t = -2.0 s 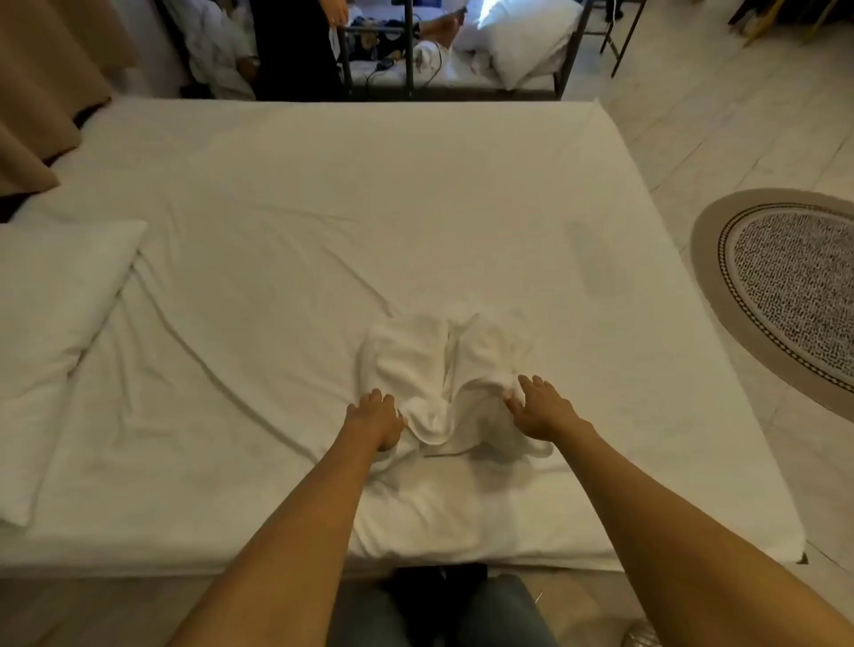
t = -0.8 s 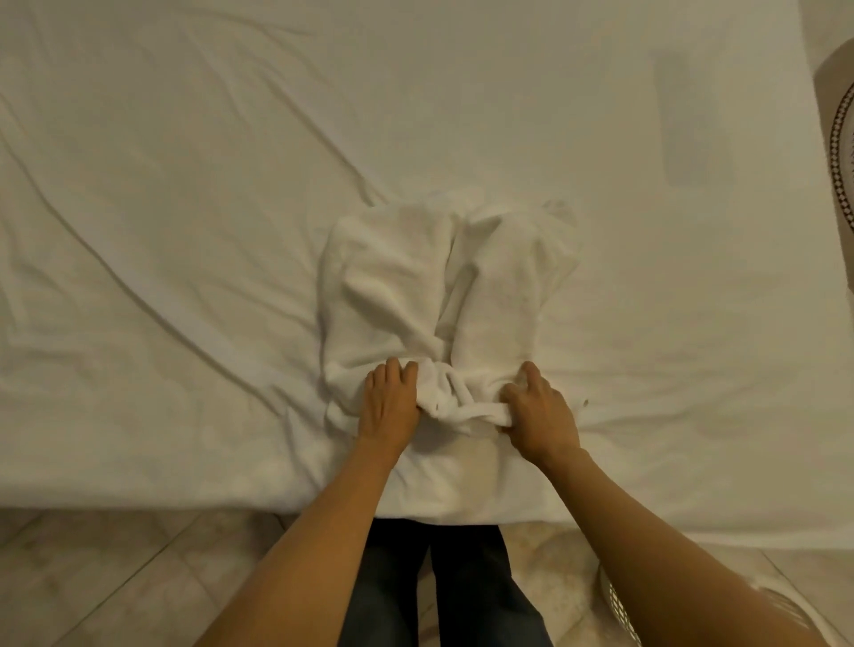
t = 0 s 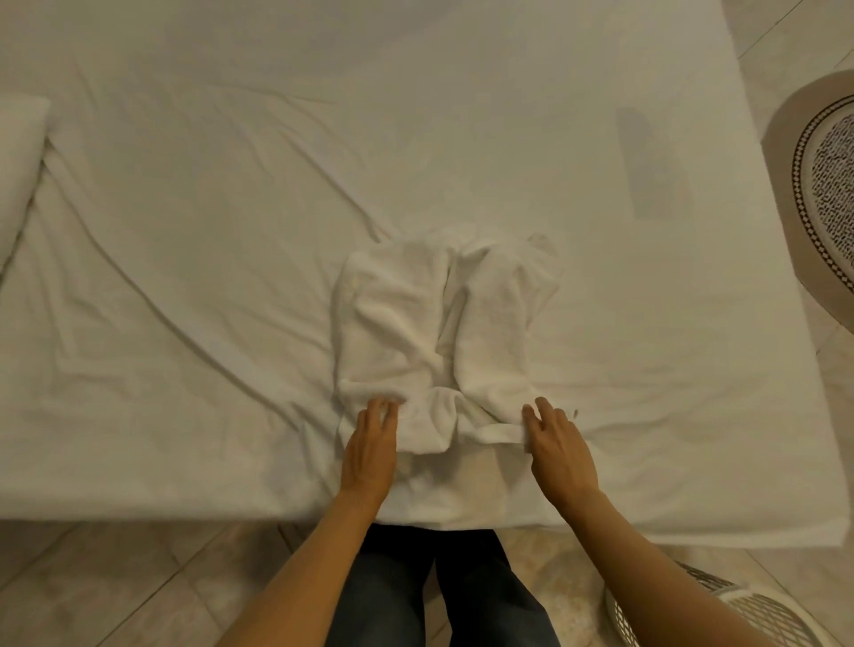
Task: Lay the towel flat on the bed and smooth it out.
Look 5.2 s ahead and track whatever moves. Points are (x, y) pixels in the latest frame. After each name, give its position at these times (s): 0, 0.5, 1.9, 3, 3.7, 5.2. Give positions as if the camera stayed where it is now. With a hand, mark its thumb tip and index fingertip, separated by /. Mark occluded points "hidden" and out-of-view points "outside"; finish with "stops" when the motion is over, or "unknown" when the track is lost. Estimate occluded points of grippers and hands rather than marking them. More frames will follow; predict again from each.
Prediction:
white towel: (440, 344) (441, 353) outside (433, 167) (432, 263) (428, 284)
left hand: (377, 470)/(394, 426) (357, 447)/(384, 412) outside (293, 285)/(321, 245) (307, 414)/(324, 376) (407, 331)/(405, 299)
right hand: (556, 474)/(537, 426) (542, 468)/(515, 424) outside (563, 295)/(542, 260) (532, 427)/(525, 385) (538, 359)/(558, 335)

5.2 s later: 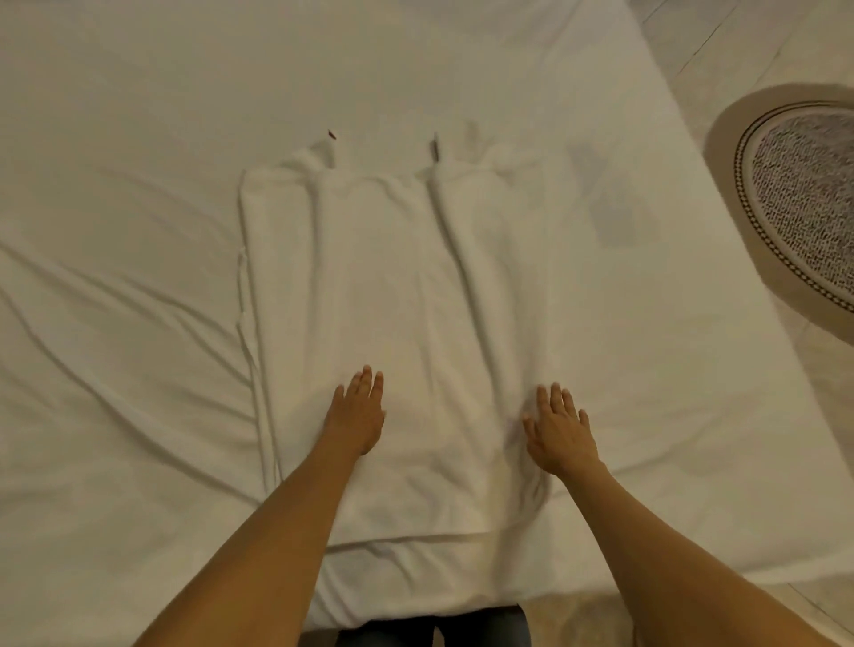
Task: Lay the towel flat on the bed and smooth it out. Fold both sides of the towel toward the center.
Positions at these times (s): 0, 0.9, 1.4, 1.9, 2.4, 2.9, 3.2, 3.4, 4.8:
white towel: (400, 347) (398, 285) (401, 280) (405, 316) (355, 345) (367, 345) (372, 342) (369, 344) (426, 330)
left hand: (384, 401)/(377, 365) (546, 243)/(526, 213) (526, 234)/(517, 207) (436, 224)/(463, 179) (356, 285)/(345, 256) (391, 274)/(384, 242) (394, 258)/(394, 234) (372, 265)/(378, 242) (435, 211)/(445, 201)
right hand: (527, 413)/(544, 383) (523, 338)/(549, 326) (523, 341)/(543, 324) (492, 358)/(489, 323) (412, 377)/(428, 356) (431, 335)/(448, 309) (443, 262)/(450, 241) (433, 273)/(433, 264) (585, 337)/(586, 301)

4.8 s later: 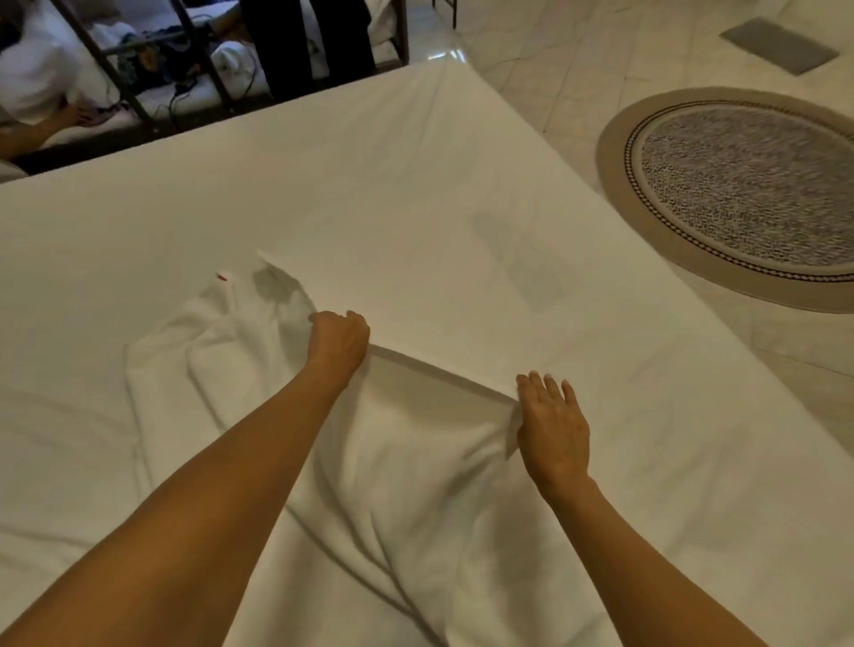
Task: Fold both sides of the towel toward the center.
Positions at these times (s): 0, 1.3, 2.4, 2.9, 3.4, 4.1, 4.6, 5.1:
white towel: (360, 487) (464, 369) (451, 406) (439, 411) (442, 414) (434, 407) (467, 361) (467, 367)
left hand: (334, 343)/(344, 325) (699, 322)/(682, 290) (494, 287)/(476, 266) (458, 286)/(437, 268) (460, 285)/(438, 268) (428, 267)/(426, 267) (467, 197)/(455, 189) (477, 227)/(460, 209)
right hand: (541, 431)/(528, 389) (775, 417)/(783, 388) (587, 283)/(586, 261) (503, 263)/(507, 245) (496, 272)/(502, 264) (526, 243)/(520, 246) (567, 198)/(565, 185) (554, 199)/(566, 179)

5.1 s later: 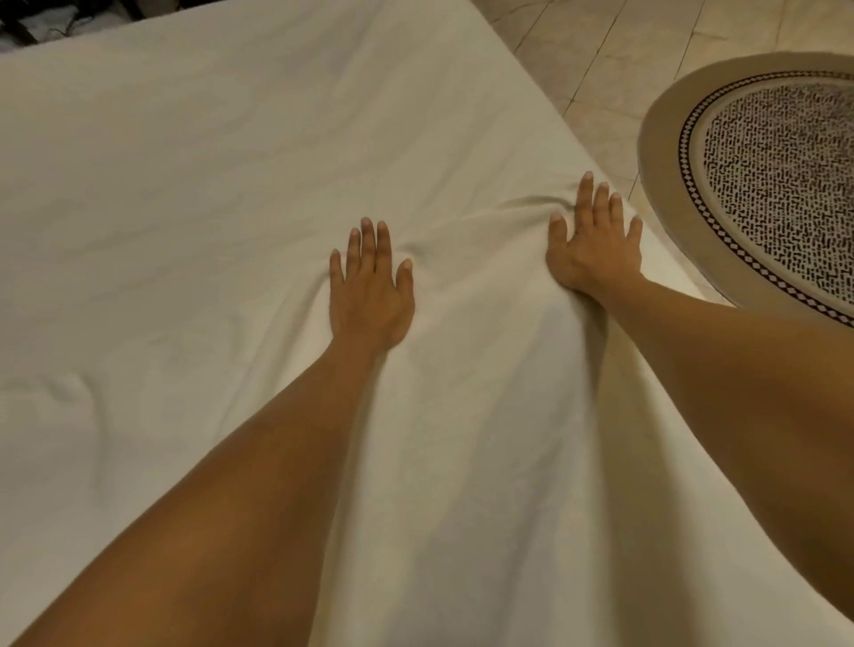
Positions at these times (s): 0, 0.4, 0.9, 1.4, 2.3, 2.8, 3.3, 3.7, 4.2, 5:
white towel: (360, 520) (345, 526) (333, 540) outside outside outside outside outside outside outside
left hand: (402, 264)/(376, 225) (402, 265)/(365, 220) (397, 316)/(356, 272) (346, 462)/(319, 394) outside outside outside outside outside outside
right hand: (559, 218)/(590, 181) (517, 234)/(533, 191) (510, 243)/(535, 205) (499, 442)/(518, 381) outside outside outside outside outside outside

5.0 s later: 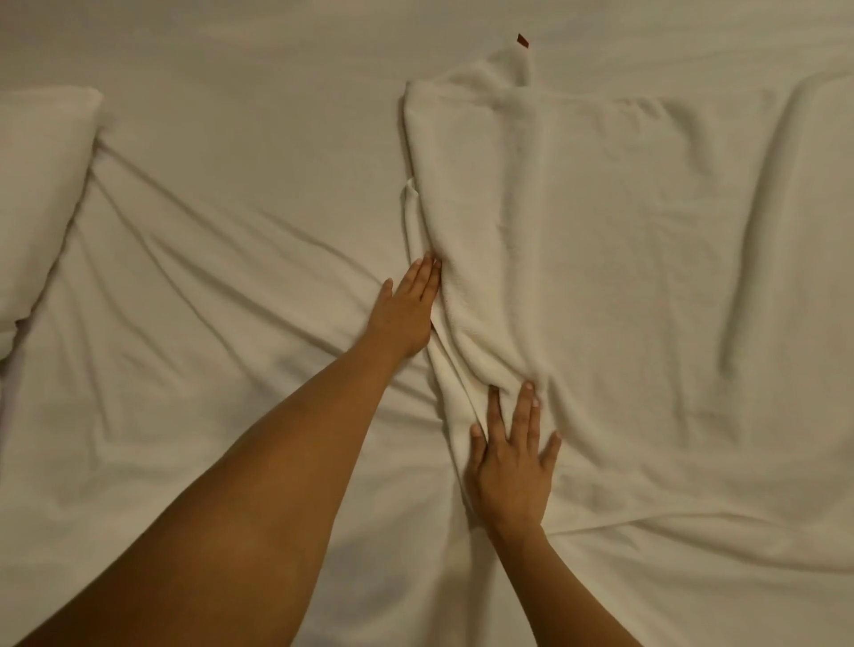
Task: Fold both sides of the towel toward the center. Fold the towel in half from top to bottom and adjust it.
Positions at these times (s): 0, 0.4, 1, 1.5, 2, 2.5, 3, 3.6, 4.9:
white towel: (681, 307) (679, 307) (623, 332) (525, 342) (521, 338) (536, 330) (536, 330) (502, 312) (410, 253)
left hand: (422, 307)/(434, 258) (396, 288)/(424, 250) (181, 366)/(213, 316) (43, 591)/(63, 548) (187, 547)/(208, 474) (243, 371)/(226, 334) (342, 283)/(327, 250) (353, 297)/(332, 264) (243, 229)/(239, 233)
right hand: (479, 425)/(500, 392) (478, 436)/(490, 389) (364, 481)/(360, 424) (285, 582)/(268, 523) (282, 579)/(298, 510) (371, 346)/(378, 301) (344, 199)/(339, 169) (397, 149)/(420, 166) (317, 96)/(291, 80)

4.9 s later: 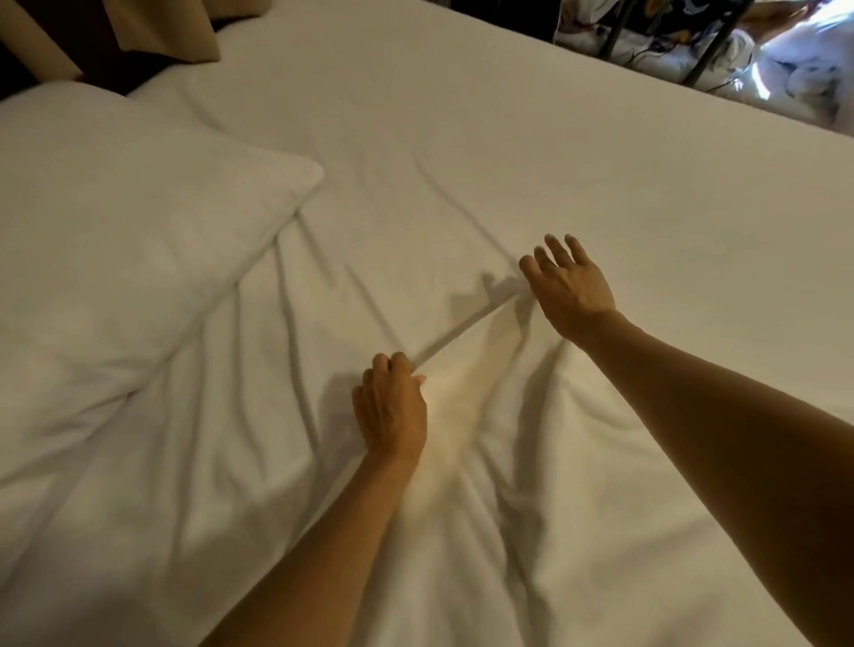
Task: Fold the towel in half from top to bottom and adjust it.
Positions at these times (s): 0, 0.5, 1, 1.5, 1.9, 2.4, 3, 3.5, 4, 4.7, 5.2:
white towel: (627, 534) (524, 467) (525, 473) (522, 525) (529, 557) (581, 591) outside outside outside outside outside
left hand: (414, 379)/(408, 380) (407, 363)/(392, 330) (406, 365)/(389, 330) (327, 501)/(305, 461) (321, 539)/(285, 540) (298, 550)/(289, 528) outside/(448, 644) outside outside outside outside
right hand: (552, 278)/(528, 250) (437, 261)/(442, 232) (430, 260)/(432, 233) (403, 324)/(371, 298) (409, 324)/(397, 305) (475, 331)/(449, 306) (683, 423)/(638, 369) (841, 485)/(783, 422) outside outside outside

